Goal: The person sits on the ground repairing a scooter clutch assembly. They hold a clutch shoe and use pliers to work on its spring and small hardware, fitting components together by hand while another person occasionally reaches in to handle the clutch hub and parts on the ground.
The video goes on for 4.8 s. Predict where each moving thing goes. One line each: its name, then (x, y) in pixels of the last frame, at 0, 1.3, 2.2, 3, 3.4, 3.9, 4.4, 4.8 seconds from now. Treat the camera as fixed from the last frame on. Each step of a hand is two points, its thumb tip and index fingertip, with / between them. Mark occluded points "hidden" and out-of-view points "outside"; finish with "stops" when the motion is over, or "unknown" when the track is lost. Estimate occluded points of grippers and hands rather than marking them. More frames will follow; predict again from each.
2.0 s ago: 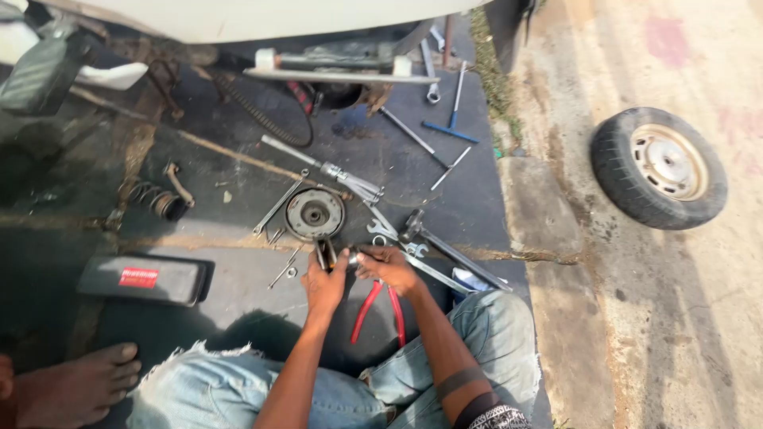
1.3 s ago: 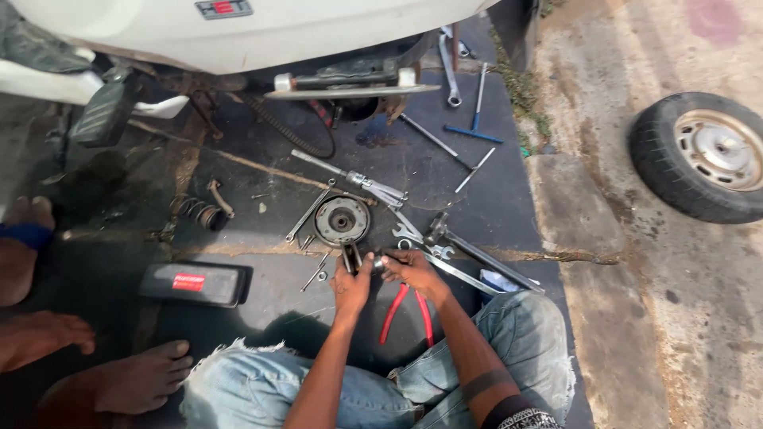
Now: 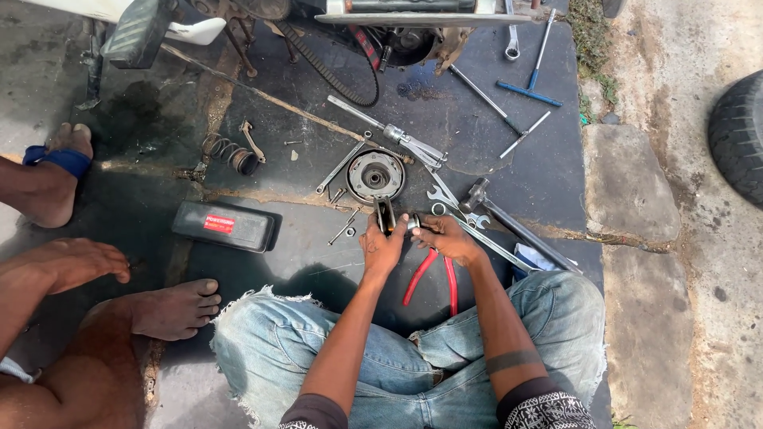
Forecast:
right hand: (413, 232)/(411, 222) (414, 215)/(415, 236) (416, 228)/(413, 224) stops

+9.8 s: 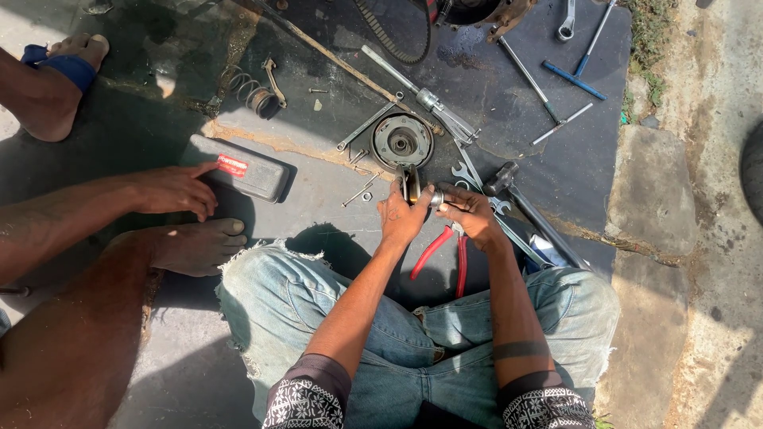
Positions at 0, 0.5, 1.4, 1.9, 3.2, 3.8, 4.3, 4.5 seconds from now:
red-handled pliers: (445, 247) (445, 247) (445, 247) (445, 247) (450, 246) (462, 234) (451, 231) (450, 232)
right hand: (440, 208)/(441, 187) (442, 200)/(437, 193) (443, 190)/(434, 191) (442, 197)/(435, 190) (423, 252)/(474, 230) (458, 243)/(452, 220) (445, 251)/(442, 216) (445, 251)/(443, 218)

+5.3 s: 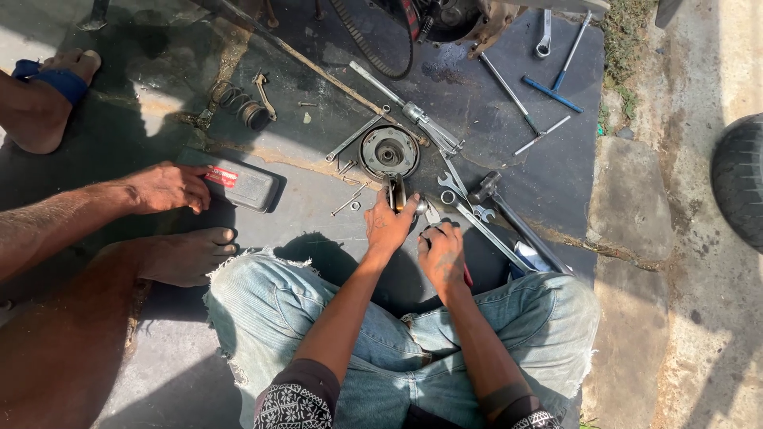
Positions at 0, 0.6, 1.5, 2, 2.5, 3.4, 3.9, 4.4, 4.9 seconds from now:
red-handled pliers: (444, 235) (446, 250) stops
small dark metal hand tool: hidden (405, 245) (405, 254) (446, 208) (442, 215) (444, 218) (443, 218) stops
right hand: (421, 244)/(429, 232) (406, 260)/(408, 239) (397, 271)/(413, 251) (453, 207)/(448, 204) (431, 221)/(432, 201) (428, 218)/(426, 208) (429, 212)/(424, 212) (429, 206)/(424, 205) (428, 200)/(426, 212)

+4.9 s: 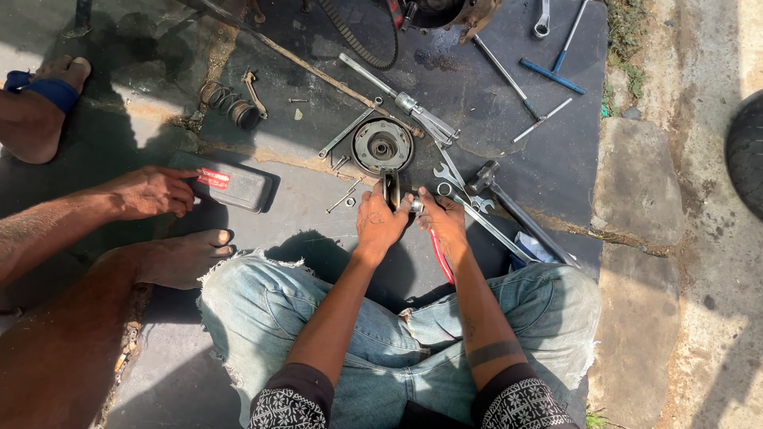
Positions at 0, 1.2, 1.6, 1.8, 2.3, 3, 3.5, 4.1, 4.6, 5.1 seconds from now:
right hand: (423, 191)/(421, 203) (428, 208)/(428, 193) (424, 209)/(426, 193) (423, 210)/(426, 194) (425, 209)/(421, 195) (426, 197)/(419, 209) (426, 190)/(422, 212) (426, 193)/(424, 204) (428, 213)/(430, 193) (425, 219)/(429, 199)

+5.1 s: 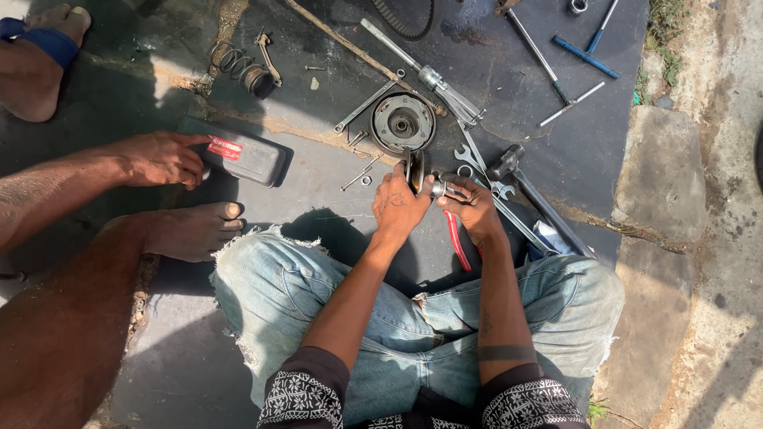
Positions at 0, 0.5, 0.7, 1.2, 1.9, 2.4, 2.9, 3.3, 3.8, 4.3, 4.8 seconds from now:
right hand: (438, 202)/(443, 182) (440, 197)/(440, 181) (440, 196)/(438, 182) (438, 193)/(442, 177) (440, 178)/(437, 179) (440, 181)/(440, 181) (441, 179)/(439, 179) (441, 178)/(438, 178) (441, 191)/(434, 187) stops

